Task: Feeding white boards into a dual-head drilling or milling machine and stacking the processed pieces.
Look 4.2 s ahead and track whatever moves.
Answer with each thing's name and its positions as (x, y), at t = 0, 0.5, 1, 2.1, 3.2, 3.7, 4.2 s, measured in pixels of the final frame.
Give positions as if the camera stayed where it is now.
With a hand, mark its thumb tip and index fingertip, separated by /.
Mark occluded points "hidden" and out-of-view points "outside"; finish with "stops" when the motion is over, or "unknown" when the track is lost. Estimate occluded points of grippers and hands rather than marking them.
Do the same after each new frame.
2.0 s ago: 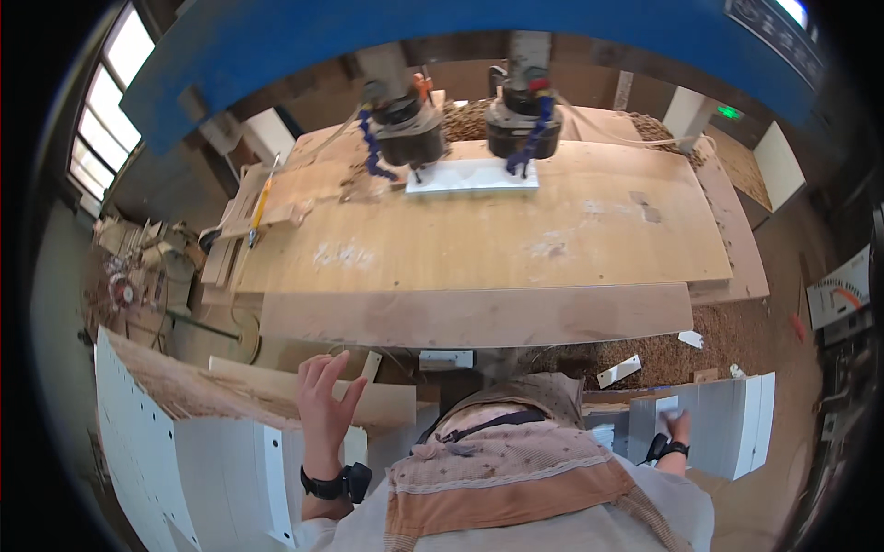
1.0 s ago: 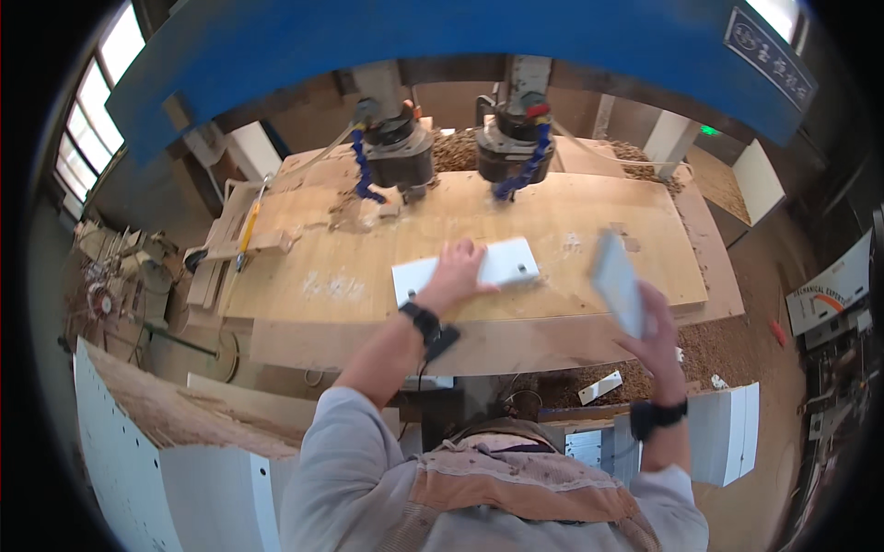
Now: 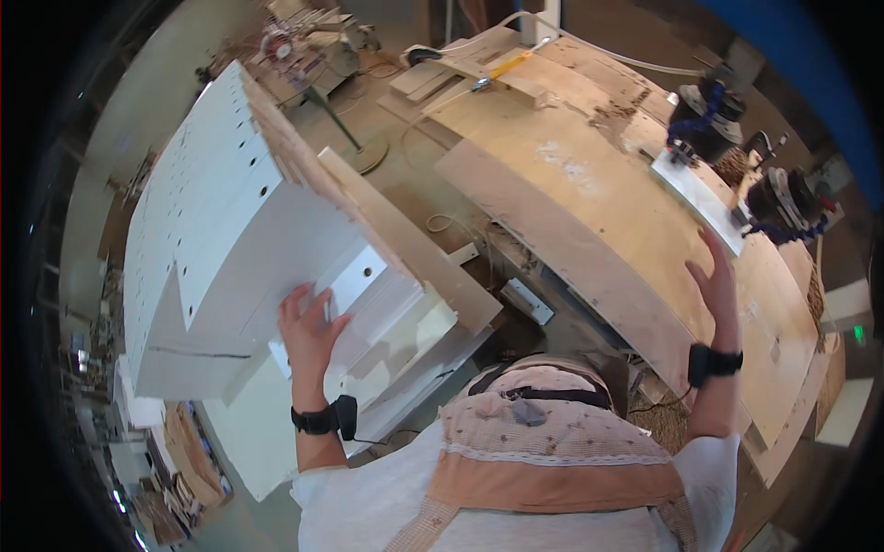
white board: (698, 201) (698, 201) (698, 201) (416, 322) hidden (378, 297) (378, 297)
white board: hidden (632, 500) (623, 507) (701, 200) (751, 236) (696, 211) (574, 325)
white board: hidden hidden hidden hidden (627, 503) (753, 499) (704, 224)
left hand: (348, 325)/(327, 291) (578, 335)/(595, 311) (712, 254)/(716, 239) (419, 357)/(414, 301) (680, 287)/(695, 265) (700, 243)/(705, 206) (556, 361)/(593, 296)
right hand: (696, 265)/(713, 231) (630, 498)/(647, 505) (597, 509)/(621, 520) (703, 219)/(699, 198) (599, 500)/(628, 511) (716, 486)/(748, 504) (681, 228)/(693, 209)

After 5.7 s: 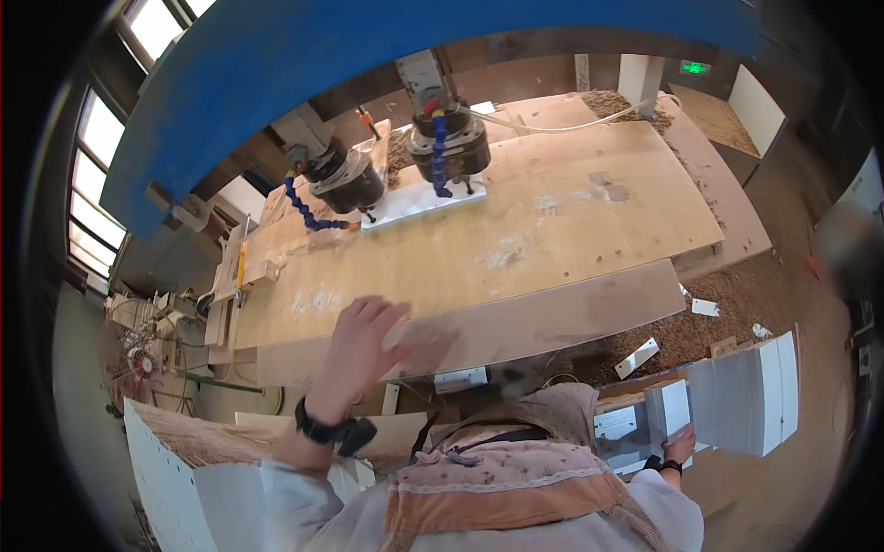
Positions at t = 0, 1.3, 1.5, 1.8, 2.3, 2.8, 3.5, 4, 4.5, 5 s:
white board: (423, 201) (297, 498) (267, 518) (262, 511) (262, 511) (262, 511) (262, 511) hidden hidden hidden
white board: (677, 414) (423, 203) (422, 206) (422, 206) (422, 206) (412, 210) (383, 437) (266, 522) stops
white board: hidden hidden hidden hidden (673, 408) (741, 371) (436, 220) (418, 205) stops
left hand: (412, 340)/(404, 305) (342, 521)/(302, 493) (307, 533)/(272, 516) (290, 533)/(258, 515) (366, 374)/(356, 341) (436, 223)/(423, 204) (407, 467)/(389, 420) (296, 546)/(263, 525) (323, 455)/(303, 435) (420, 348)/(416, 318)
right hand: (665, 448)/(693, 427) (435, 210)/(424, 195) (421, 243)/(403, 226) (581, 234)/(573, 224) (657, 435)/(689, 415) (713, 388)/(752, 378) (437, 236)/(429, 211) (423, 239)/(405, 220) (719, 324)/(716, 330) (656, 437)/(685, 413)

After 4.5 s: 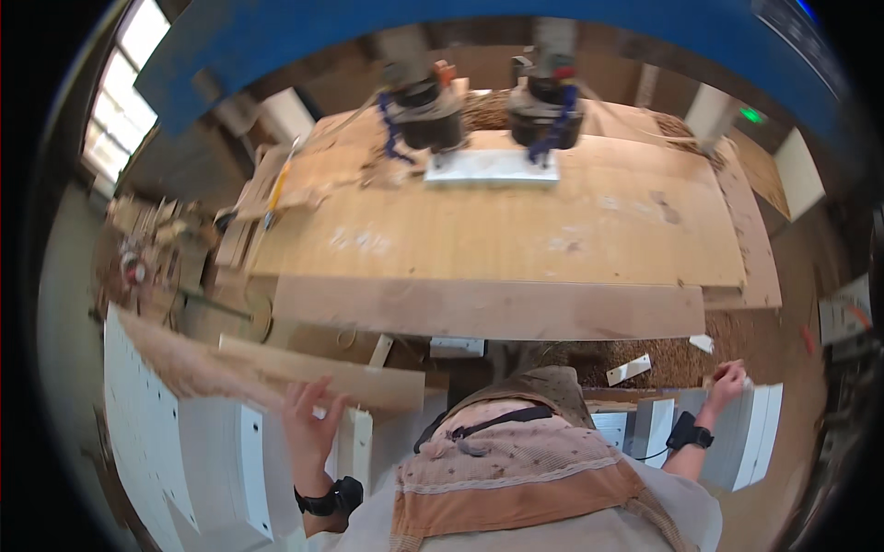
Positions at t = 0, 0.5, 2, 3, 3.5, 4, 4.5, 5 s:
white board: (492, 167) (492, 167) (507, 318) (248, 458) stops
white board: (660, 426) (659, 431) (513, 216) (500, 169) (500, 169) (500, 169) (498, 298) (295, 444)
white board: hidden hidden hidden hidden (653, 426) (729, 411) (555, 232) (500, 166)
left hand: (345, 402)/(330, 377) (483, 312)/(486, 281) (524, 338)/(518, 286) (284, 456)/(250, 436) (405, 346)/(402, 314) (510, 206)/(503, 186) (518, 320)/(510, 271) (324, 469)/(280, 435)
right hand: (728, 366)/(724, 371) (638, 454)/(669, 439) (527, 235)/(513, 202) (713, 259)/(708, 249) (632, 443)/(664, 437) (703, 418)/(738, 420) (552, 261)/(558, 217) (500, 180)/(496, 156)

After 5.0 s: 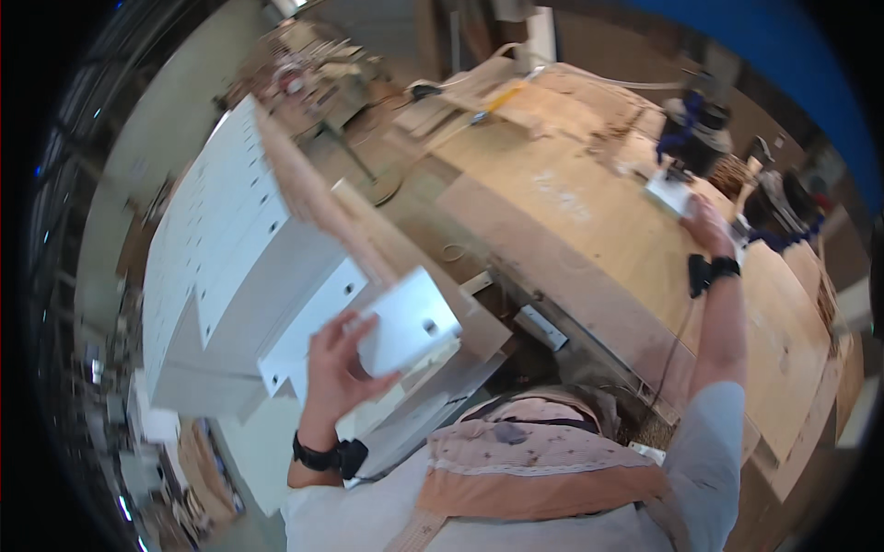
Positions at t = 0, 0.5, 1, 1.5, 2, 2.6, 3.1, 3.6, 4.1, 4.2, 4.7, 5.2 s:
white board: (387, 338) (316, 316) (316, 316) (316, 316) (316, 316) (316, 316) hidden hidden hidden hidden hidden hidden
white board: (695, 211) (700, 216) (700, 216) (700, 216) (651, 308) (376, 328) (363, 323) (349, 318) (333, 311) (333, 311) (333, 311) hidden
white board: hidden hidden (627, 507) (649, 525) (741, 335) (698, 213) (698, 213) (698, 213) (698, 213) (693, 215) (599, 348) (329, 337)
white board: hidden hidden hidden hidden hidden hidden hidden (621, 514) (704, 550) (747, 537) (689, 263) (698, 214)
left hand: (391, 374)/(373, 319) (339, 325)/(325, 292) (575, 291)/(596, 261) (694, 257)/(698, 231) (640, 340)/(671, 297) (382, 379)/(367, 322) (354, 296)/(347, 265) (532, 298)/(558, 276) (687, 247)/(697, 225) (691, 240)/(697, 208) (583, 376)/(615, 334) (340, 390)/(318, 336)
right hand: (688, 222)/(696, 200) (770, 379)/(776, 367) (601, 512)/(631, 520) (623, 523)/(648, 539) (719, 384)/(760, 352) (691, 227)/(691, 206) (782, 433)/(789, 424) (600, 510)/(620, 517) (685, 535)/(699, 551) (716, 525)/(738, 538) (684, 281)/(691, 248) (695, 233)/(695, 205)

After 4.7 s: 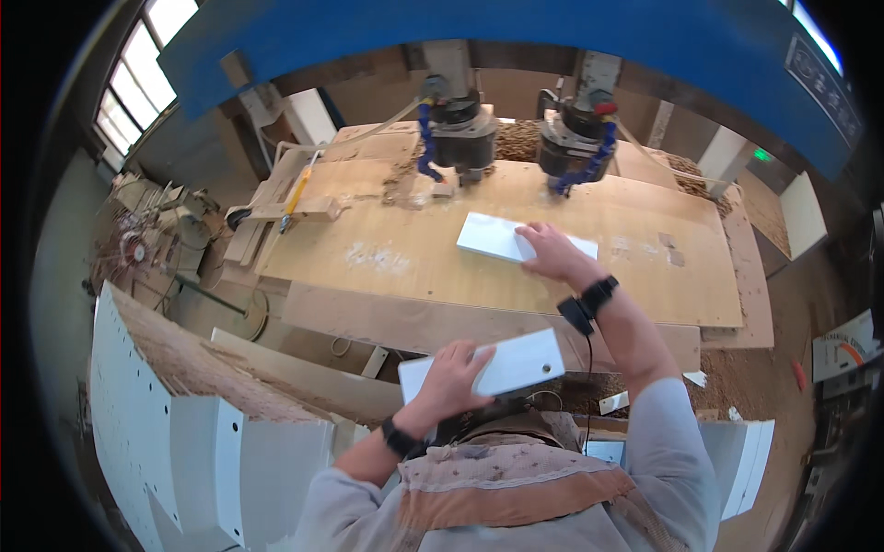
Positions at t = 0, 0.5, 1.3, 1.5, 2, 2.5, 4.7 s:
white board: (481, 368) (257, 481) (245, 471) (242, 468) (234, 460) (234, 460) hidden
white board: (526, 243) (517, 193) (581, 222) (581, 222) (518, 200) (496, 338) (219, 448)
white board: hidden hidden (638, 460) (635, 462) (731, 430) (540, 252) (512, 206)
left hand: (488, 396)/(490, 347) (296, 519)/(250, 485) (355, 368)/(345, 347) (371, 358)/(377, 321) (520, 227)/(514, 202) (508, 364)/(507, 312) (530, 228)/(515, 197)
right hand: (530, 261)/(521, 229) (523, 211)/(511, 187) (623, 466)/(658, 455) (617, 469)/(645, 458) (702, 433)/(739, 432) (540, 281)/(540, 239) (696, 372)/(736, 331)

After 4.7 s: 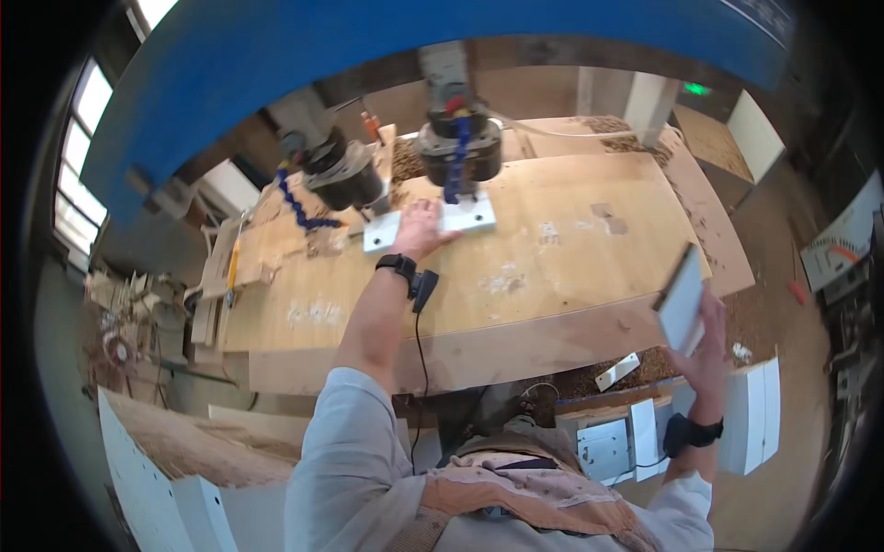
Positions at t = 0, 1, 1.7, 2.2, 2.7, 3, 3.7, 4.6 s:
white board: (430, 221) (222, 533) hidden hidden (213, 532) (213, 532) hidden hidden
white board: (681, 299) (432, 210) (432, 210) (432, 210) (436, 246) (438, 402) (215, 534) hidden
white board: hidden hidden (639, 434) (629, 431) (696, 304) (454, 258) (426, 214) (426, 214)
left hand: (456, 237)/(434, 210) outside/(219, 532) (310, 394)/(301, 363) (449, 330)/(449, 303) (469, 264)/(447, 230) (467, 418)/(455, 364) (246, 550)/(213, 530) (356, 394)/(358, 370)
right hand: (666, 346)/(702, 290) (440, 257)/(422, 226) (623, 449)/(657, 430) (617, 449)/(645, 434) (665, 346)/(710, 299) (460, 284)/(452, 244) (444, 256)/(427, 227) (605, 443)/(628, 429)

